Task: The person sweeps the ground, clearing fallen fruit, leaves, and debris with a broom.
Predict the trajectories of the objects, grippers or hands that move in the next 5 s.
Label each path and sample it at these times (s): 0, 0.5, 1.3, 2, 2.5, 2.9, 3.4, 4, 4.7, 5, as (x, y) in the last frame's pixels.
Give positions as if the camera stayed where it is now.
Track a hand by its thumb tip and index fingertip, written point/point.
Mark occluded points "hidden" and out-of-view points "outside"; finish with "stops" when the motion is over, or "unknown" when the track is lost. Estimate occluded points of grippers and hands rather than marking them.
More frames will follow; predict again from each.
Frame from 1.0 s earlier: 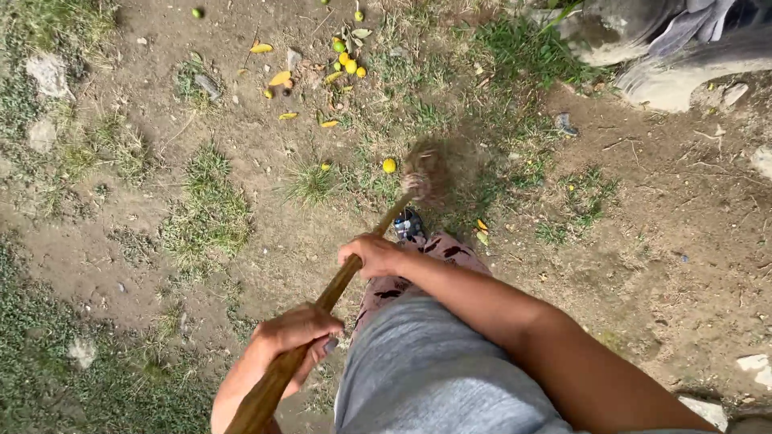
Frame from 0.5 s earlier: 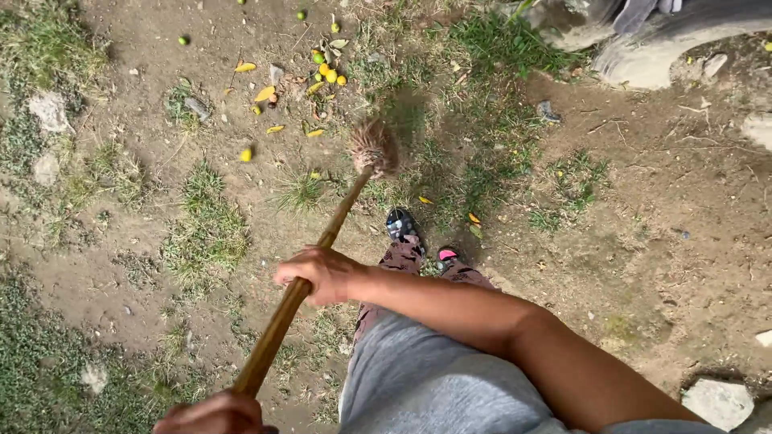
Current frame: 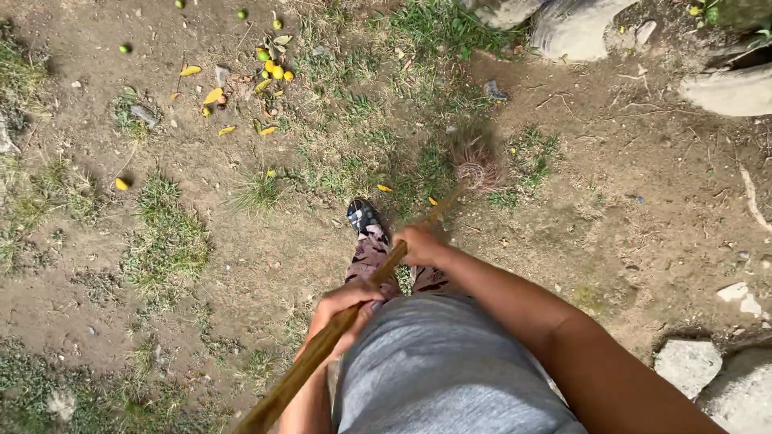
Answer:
wooden-handled broom: (379, 275) (323, 317) (363, 400) outside (470, 371) (395, 429) (372, 380) outside (468, 416) outside
small orange leaf: (433, 201) (433, 201) (433, 201) (295, 289) (290, 226) stops
pale green leaf: (434, 216) (434, 216) (434, 216) (289, 376) (275, 220) stops
left hand: (377, 308)/(383, 301) outside outside outside (484, 426)/(490, 423) outside (382, 433)/(384, 429) outside outside outside
right hand: (396, 254)/(399, 254) (308, 344)/(298, 334) (381, 361)/(384, 363) (303, 428)/(307, 429) (469, 332)/(473, 328) (380, 394)/(384, 395) (382, 350)/(374, 338) outside (488, 364)/(493, 364) (503, 389)/(509, 390)

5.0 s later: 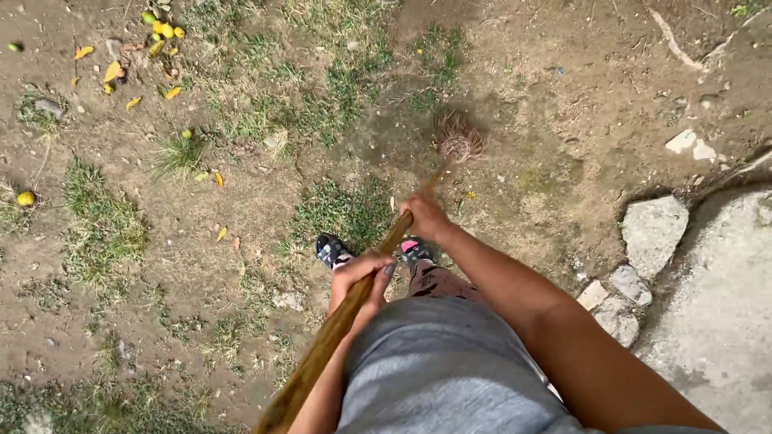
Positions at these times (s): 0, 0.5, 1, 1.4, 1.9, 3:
wooden-handled broom: (388, 245) (346, 307) (453, 287) (377, 326) (475, 290) (384, 313)
left hand: (388, 266)/(393, 262) outside (470, 326)/(483, 317) outside (494, 341)/(500, 331) (385, 370)/(396, 364)
right hand: (403, 221)/(406, 216) (333, 309)/(343, 303) (458, 257)/(465, 257) (362, 320)/(371, 321) (476, 277)/(480, 275) (377, 305)/(387, 302)

